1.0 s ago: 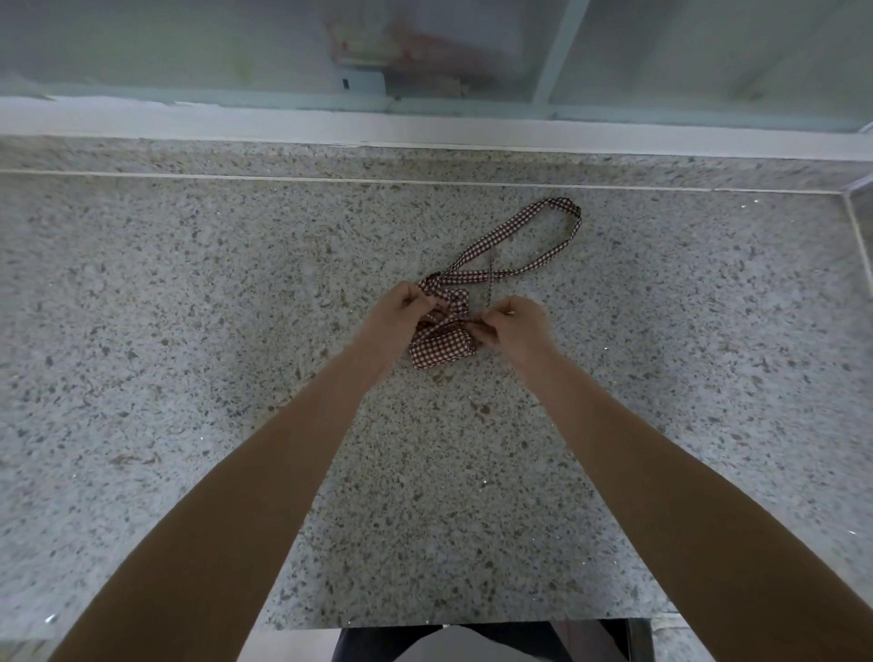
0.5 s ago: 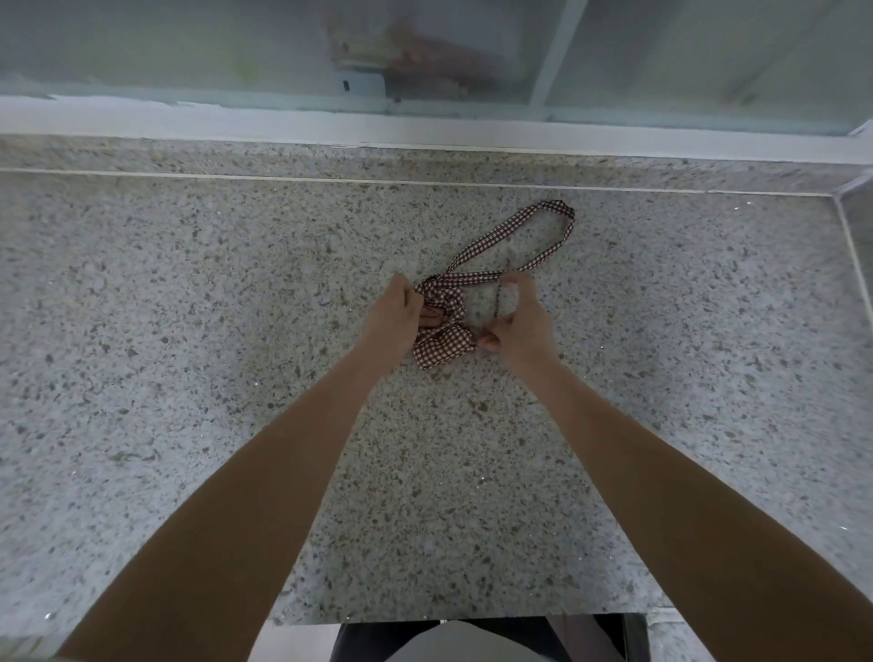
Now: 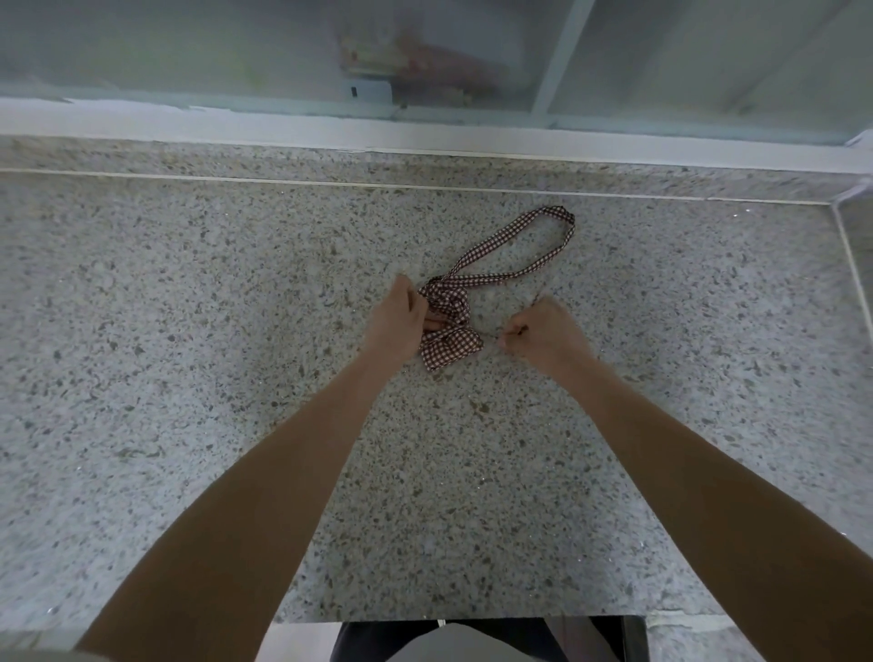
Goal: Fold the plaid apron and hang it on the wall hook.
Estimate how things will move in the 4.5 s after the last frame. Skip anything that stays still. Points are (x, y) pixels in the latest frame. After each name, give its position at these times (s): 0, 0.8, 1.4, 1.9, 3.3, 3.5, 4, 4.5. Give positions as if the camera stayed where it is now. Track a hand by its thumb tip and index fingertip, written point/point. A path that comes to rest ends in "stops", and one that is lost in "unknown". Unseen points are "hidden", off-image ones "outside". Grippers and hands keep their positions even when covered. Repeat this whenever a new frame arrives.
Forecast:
red and white plaid apron: (450, 326) (452, 331) (448, 332) (450, 349) (454, 345) (454, 347) (451, 331) (451, 327)
left hand: (417, 293)/(421, 305) (426, 292)/(425, 300) (403, 300)/(410, 304) (465, 299)/(466, 299) (452, 337)/(450, 316) (457, 337)/(447, 317) (436, 332)/(423, 317) (432, 282)/(425, 270)
right hand: (505, 336)/(506, 339) (473, 297)/(470, 309) (477, 317)/(471, 328) (465, 319)/(463, 314) (458, 342)/(466, 333) (464, 336)/(471, 338) (499, 329)/(496, 332) (511, 298)/(510, 274)

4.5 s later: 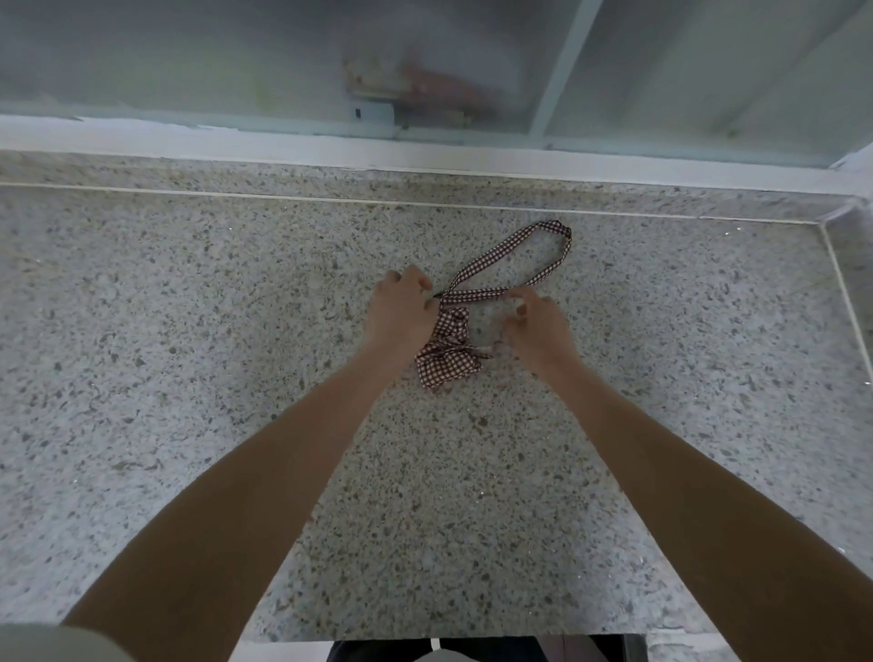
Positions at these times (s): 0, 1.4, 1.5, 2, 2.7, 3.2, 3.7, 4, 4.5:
red and white plaid apron: (450, 341) (632, 357) (728, 377) hidden hidden hidden hidden hidden hidden
left hand: (432, 297)/(426, 285) outside outside unknown
right hand: (509, 312)/(508, 290) outside outside unknown

